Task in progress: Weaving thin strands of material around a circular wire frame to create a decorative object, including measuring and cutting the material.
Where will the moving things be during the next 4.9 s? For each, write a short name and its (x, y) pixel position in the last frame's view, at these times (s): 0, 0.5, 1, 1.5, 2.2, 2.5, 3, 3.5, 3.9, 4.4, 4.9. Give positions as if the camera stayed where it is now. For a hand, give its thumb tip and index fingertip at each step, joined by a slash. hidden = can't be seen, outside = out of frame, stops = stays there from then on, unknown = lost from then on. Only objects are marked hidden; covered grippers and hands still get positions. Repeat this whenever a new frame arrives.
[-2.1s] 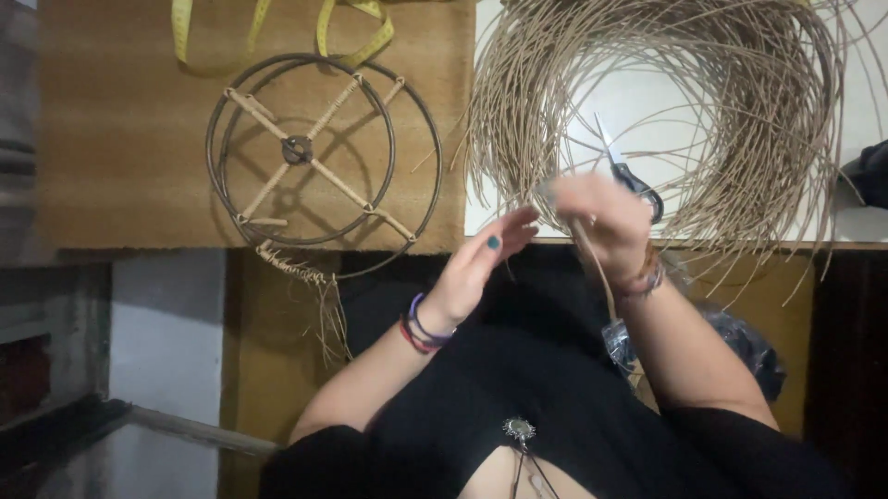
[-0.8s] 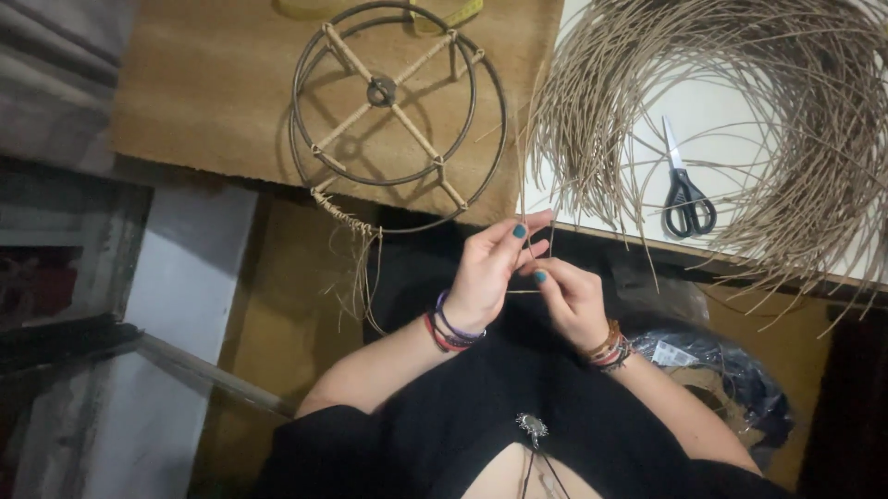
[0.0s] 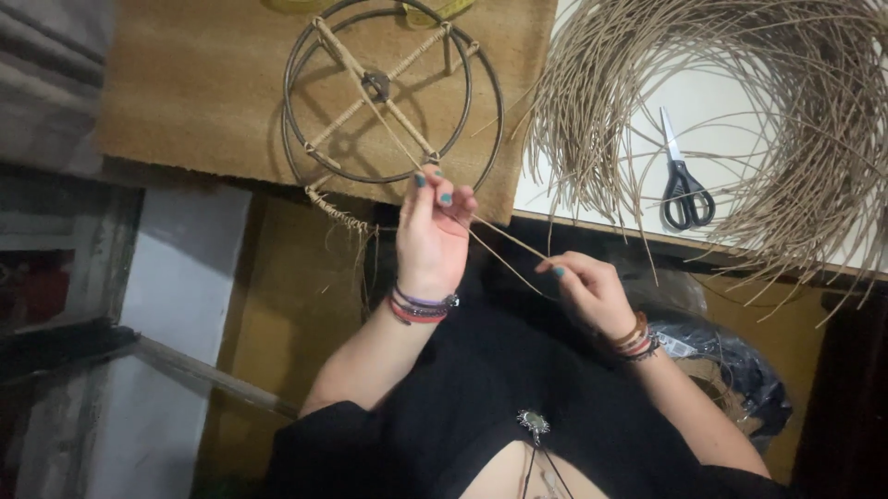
thin tan strand: (552, 288) (534, 276) (455, 223) (454, 230) (454, 226) (442, 236) (430, 237) (430, 224) (431, 229) (424, 240) (430, 269)
left hand: (420, 178)/(436, 178) (397, 182)/(407, 183) (426, 258)/(419, 228) (422, 242)/(425, 233) (442, 206)/(439, 198) (430, 242)/(438, 231) (429, 249)/(428, 229) (403, 189)/(409, 191) (384, 176)/(390, 174) (429, 255)/(433, 261) (414, 218)/(437, 214)
right hand: (558, 265)/(543, 270) (534, 279)/(533, 287) (452, 221)/(438, 214) (431, 234)/(440, 193) (461, 232)/(458, 225) (453, 237)/(449, 241) (441, 243)/(435, 247) (450, 240)/(443, 239) (452, 247)/(447, 248) (445, 254)/(423, 248) (446, 273)/(456, 273)

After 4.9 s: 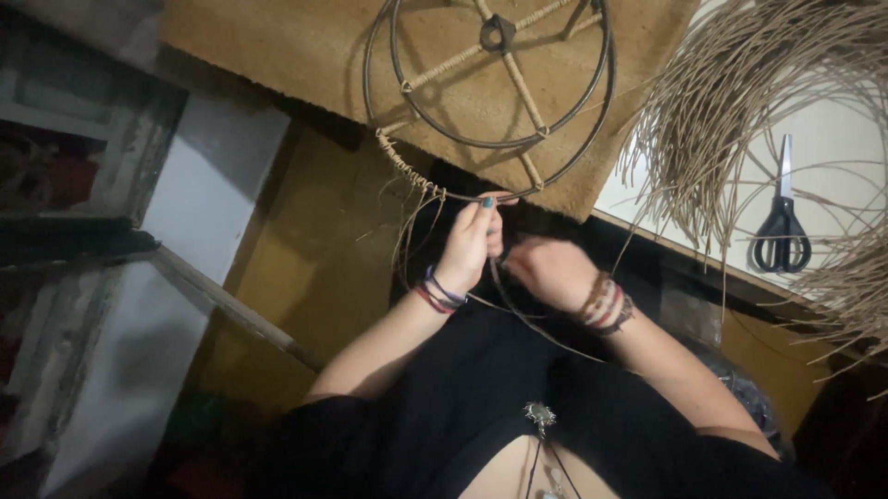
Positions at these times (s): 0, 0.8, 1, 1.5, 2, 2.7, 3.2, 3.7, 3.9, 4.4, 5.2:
circular wire frame: (497, 35) (494, 36) (493, 34) (486, 4) (497, 22) stops
thin tan strand: (494, 256) (477, 254) (456, 251) (402, 239) hidden hidden hidden hidden hidden hidden hidden
thin tan strand: hidden hidden hidden hidden hidden hidden (866, 152) (637, 341) (624, 332) (620, 329) (637, 310)
left hand: (490, 198)/(514, 199) (463, 201)/(480, 196) (437, 193)/(448, 187) (406, 228)/(408, 229) (455, 240)/(457, 209) (680, 255)/(703, 243) (714, 224)/(737, 225) (587, 156)/(608, 175) (527, 146)/(573, 161) (586, 192)/(612, 193) (480, 134)/(493, 123)
right hand: (508, 264)/(517, 266) (512, 199)/(515, 195) (512, 200)/(514, 194) (510, 192)/(512, 185) (522, 208)/(518, 189) (819, 165)/(829, 131) (871, 151)/(847, 133) (793, 273)/(764, 278) (775, 277)/(745, 266) (656, 277)/(633, 276) (631, 292)/(615, 292)

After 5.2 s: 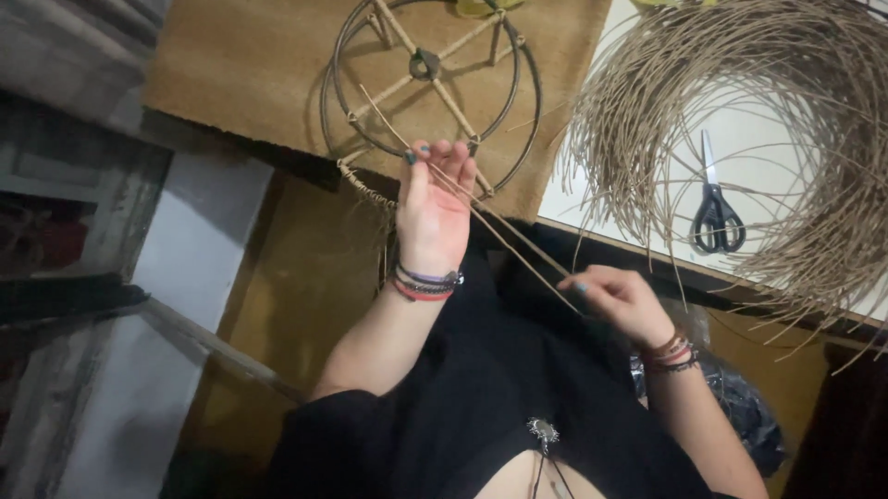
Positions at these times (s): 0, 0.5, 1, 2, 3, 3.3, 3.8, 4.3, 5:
circular wire frame: (425, 65) (425, 65) (425, 65) (425, 65) (425, 65) (425, 65) (425, 65) (425, 65) (393, 70)
thin tan strand: (579, 301) (563, 283) (452, 202) (481, 215) (460, 224) (457, 218) (453, 221) (452, 252) (431, 251)
left hand: (419, 159)/(428, 148) (390, 173)/(407, 181) (449, 248)/(433, 217) (467, 202)/(473, 203) (456, 226)/(463, 215) (418, 162)/(422, 162) (412, 180)/(419, 189) (449, 220)/(449, 206) (420, 215)/(421, 203)
right hand: (577, 287)/(564, 290) (564, 290)/(563, 296) (449, 201)/(448, 196) (489, 223)/(493, 211) (471, 236)/(458, 237) (474, 236)/(466, 229) (474, 247)/(462, 240) (456, 258)/(463, 262) (439, 215)/(437, 202)

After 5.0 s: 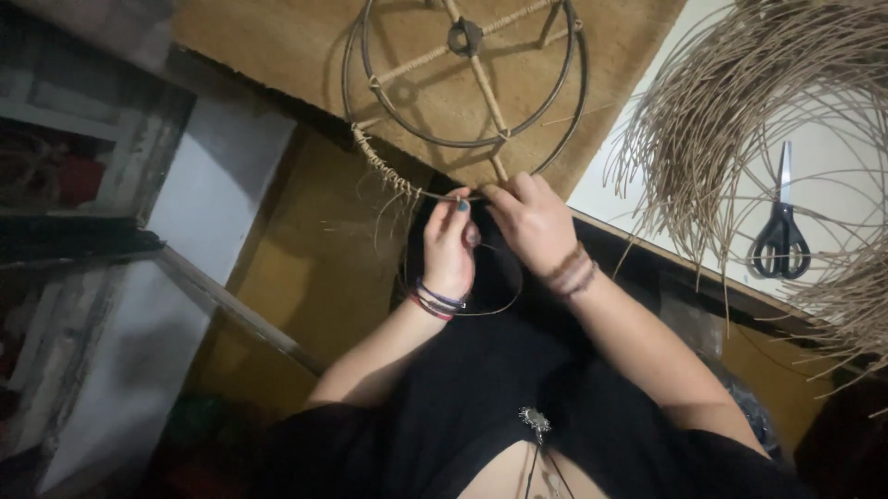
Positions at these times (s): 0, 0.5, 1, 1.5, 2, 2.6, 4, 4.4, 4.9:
circular wire frame: (465, 37) (488, 45) stops
thin tan strand: (472, 241) (405, 248) hidden hidden hidden hidden hidden hidden hidden
thin tan strand: hidden hidden hidden hidden hidden (679, 249) (612, 324) (606, 306) (591, 276)
left hand: (465, 201)/(467, 188) (417, 213)/(416, 217) (512, 273)/(513, 251) (680, 269)/(695, 263) (672, 259)/(686, 257) (626, 164)/(639, 181) (564, 190)/(586, 189) (486, 147)/(498, 141) (409, 226)/(473, 209)
right hand: (489, 206)/(488, 191) (513, 201)/(514, 195) (621, 239)/(617, 224) (726, 162)/(711, 156) (707, 165)/(692, 167) (777, 252)/(750, 273) (643, 269)/(624, 275) (602, 304)/(596, 313) (600, 285)/(580, 287)

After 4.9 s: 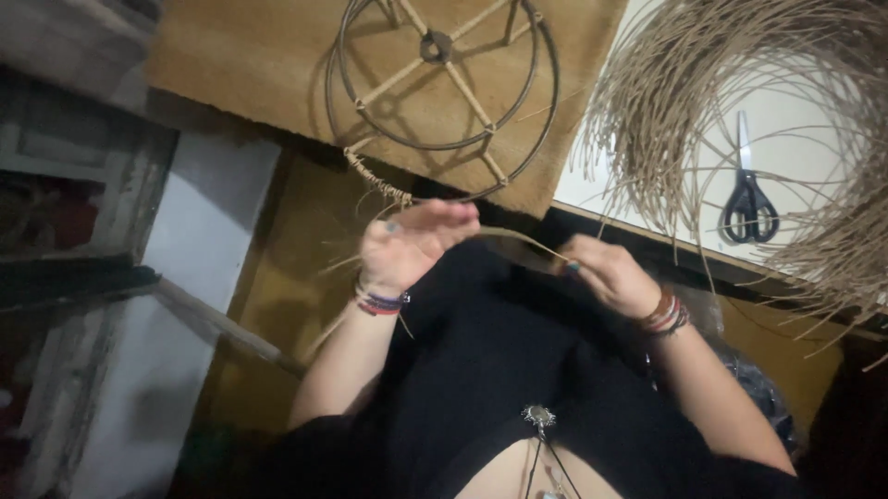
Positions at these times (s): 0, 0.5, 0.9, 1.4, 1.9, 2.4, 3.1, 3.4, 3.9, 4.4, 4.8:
thin tan strand: (562, 258) (460, 194) (455, 200) (495, 226) (497, 203) (485, 220) (473, 206) (474, 211) (470, 214) (470, 237) (458, 247)
left hand: (379, 226)/(436, 203) (462, 223)/(440, 184) (464, 217)/(457, 200) (492, 247)/(495, 248) (476, 179)/(486, 173) (470, 230)/(472, 213) (455, 184)/(463, 184) (437, 157)/(442, 155) (430, 173)/(437, 176) (453, 201)/(457, 184) (455, 202)/(473, 212)
right hand: (570, 265)/(554, 270) (459, 187)/(455, 189) (457, 194)/(456, 186) (509, 243)/(492, 234) (516, 212)/(508, 210) (500, 220)/(489, 224) (488, 215)/(481, 210) (494, 231)/(488, 229) (487, 234)/(480, 236) (467, 243)/(475, 256) (472, 197)/(479, 194)

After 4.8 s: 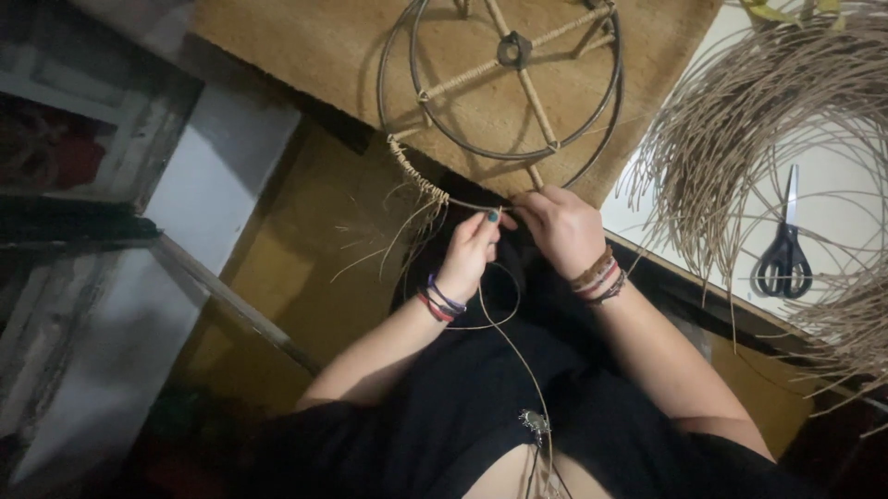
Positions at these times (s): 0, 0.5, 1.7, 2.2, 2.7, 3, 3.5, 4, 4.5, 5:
thin tan strand: (490, 258) (462, 261) (424, 248) hidden hidden hidden hidden hidden hidden hidden
thin tan strand: hidden hidden hidden hidden (848, 187) (721, 264) (631, 292) (614, 317) (605, 302) (637, 313)
left hand: (495, 211)/(511, 224) (464, 215)/(469, 211) (424, 250)/(418, 242) (638, 299)/(662, 283) (667, 236)/(692, 229) (652, 199)/(688, 195) (460, 139)/(484, 144) (625, 240)/(651, 228) (641, 253)/(664, 255) (502, 152)/(513, 158)
right hand: (516, 210)/(523, 208) (517, 209)/(517, 205) (578, 266)/(571, 253) (802, 144)/(802, 128) (843, 149)/(830, 131) (783, 290)/(752, 302) (801, 298)/(781, 301) (639, 268)/(618, 258) (634, 266)/(622, 262) (642, 281)/(621, 278)

